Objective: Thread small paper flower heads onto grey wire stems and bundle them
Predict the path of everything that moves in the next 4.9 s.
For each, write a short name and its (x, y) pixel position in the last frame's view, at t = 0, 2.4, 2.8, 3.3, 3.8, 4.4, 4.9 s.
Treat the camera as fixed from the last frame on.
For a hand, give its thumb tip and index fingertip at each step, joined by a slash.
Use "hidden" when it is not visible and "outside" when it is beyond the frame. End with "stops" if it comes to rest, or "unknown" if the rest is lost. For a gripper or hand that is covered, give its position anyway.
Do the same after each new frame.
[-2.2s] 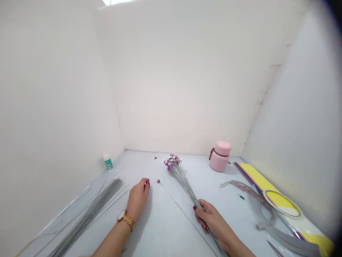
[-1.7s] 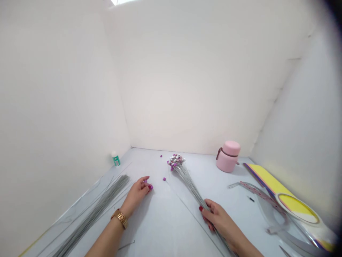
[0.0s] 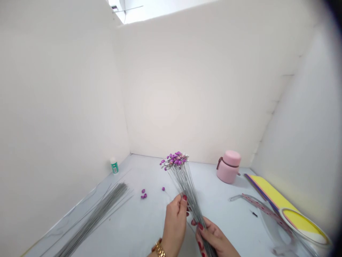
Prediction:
single bare grey wire: hidden (101, 150) (128, 193) (120, 217) stops
left hand: (187, 196)/(191, 208) (99, 142)/(98, 141) (131, 190)/(133, 190) (189, 196)/(192, 199) unknown
right hand: (197, 224)/(192, 227) (198, 224)/(194, 222) (197, 224)/(192, 221) (197, 228)/(187, 224) (192, 230)/(188, 226) (198, 228)/(188, 226) (200, 221)/(190, 218)

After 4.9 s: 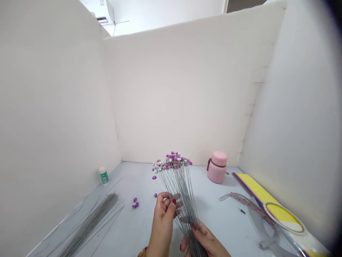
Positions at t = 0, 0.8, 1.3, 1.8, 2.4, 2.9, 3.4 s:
left hand: (178, 198)/(173, 199) (173, 199)/(170, 199) (179, 196)/(175, 193) (176, 196)/(173, 193) (171, 194)/(171, 191) (167, 194)/(168, 188) (165, 195)/(165, 187)
right hand: (191, 225)/(182, 223) (193, 224)/(182, 221) (190, 227)/(178, 218) (193, 224)/(180, 214) (190, 233)/(177, 214) (191, 228)/(181, 211) (192, 228)/(182, 213)

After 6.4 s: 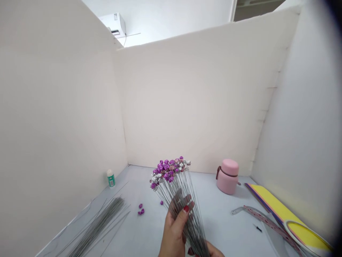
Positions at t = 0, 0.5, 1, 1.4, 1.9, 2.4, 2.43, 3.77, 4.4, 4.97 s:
bundle of wire stems with flower heads: (183, 206) (184, 203) (186, 194) (189, 171) (193, 190) (197, 193) (198, 194) hidden (199, 197) (199, 197)
left hand: (187, 205)/(185, 196) (192, 212)/(183, 200) (204, 206)/(197, 196) (189, 193)/(185, 184) (133, 201)/(134, 197) (143, 217)/(145, 208) (143, 216)/(145, 209) (131, 211)/(136, 205) outside outside

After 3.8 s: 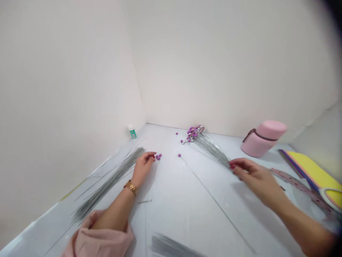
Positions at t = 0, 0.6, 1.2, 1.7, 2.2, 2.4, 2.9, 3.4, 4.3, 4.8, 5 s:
single wire stem with purple flower: (206, 188) (206, 188) (206, 188) (206, 188) (206, 188) (205, 184) (205, 160) (209, 161) stops
small pale pink flower head: hidden hidden (196, 187) (197, 183) (192, 192) (188, 190) (186, 190) (201, 210) (194, 202) (196, 207) (196, 208)
short metal nail: (145, 201) (171, 206) (200, 212) (201, 203) (216, 195) (207, 205) (203, 171) (202, 214) (222, 220) (211, 212) (202, 215)
left hand: (153, 158)/(157, 154) (162, 201)/(163, 204) (200, 214)/(200, 219) (196, 185)/(199, 186) (190, 191)/(192, 193) (186, 191)/(188, 193) (187, 191)/(187, 194) (199, 210)/(201, 212) (192, 203)/(194, 199) (196, 209)/(197, 205) (196, 212)/(197, 208)

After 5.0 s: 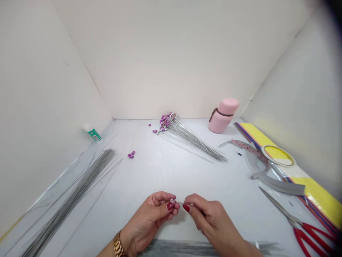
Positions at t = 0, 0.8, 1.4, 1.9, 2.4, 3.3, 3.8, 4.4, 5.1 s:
small pale pink flower head: (173, 201) (175, 208) (176, 208) (176, 205) (175, 204) (175, 205) (176, 206) (175, 203) (180, 210)
short metal nail: (181, 203) (180, 210) (181, 210) (182, 209) (181, 208) (181, 208) (181, 210) (180, 209) (181, 205)
left hand: (174, 204)/(174, 199) (177, 212)/(175, 208) (177, 207)/(178, 208) (177, 209)/(177, 200) (178, 210)/(176, 199) (177, 203)/(177, 207) (176, 205)/(175, 203) (175, 201)/(174, 203) (178, 213)/(183, 215)
right hand: (187, 204)/(185, 214) (185, 213)/(180, 222) (186, 214)/(181, 224) (190, 214)/(183, 220) (189, 213)/(184, 218) (188, 212)/(184, 219) (187, 214)/(182, 220) (185, 213)/(182, 220) (183, 208)/(181, 217)

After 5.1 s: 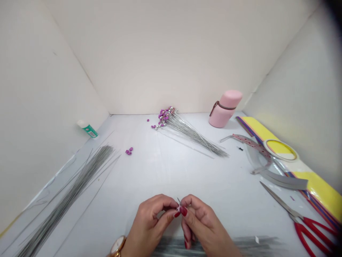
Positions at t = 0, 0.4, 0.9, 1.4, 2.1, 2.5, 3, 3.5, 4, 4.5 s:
small pale pink flower head: (178, 208) (178, 208) (180, 209) (180, 212) (182, 213) (182, 215) (180, 209) (174, 201) stops
left hand: (177, 210)/(181, 212) (177, 209)/(180, 211) (177, 210)/(180, 212) (176, 215)/(182, 218) (174, 215)/(182, 214) (175, 216)/(176, 219) (176, 214)/(182, 209) (177, 205)/(175, 199) (175, 201)/(178, 198) (175, 200)/(178, 199)

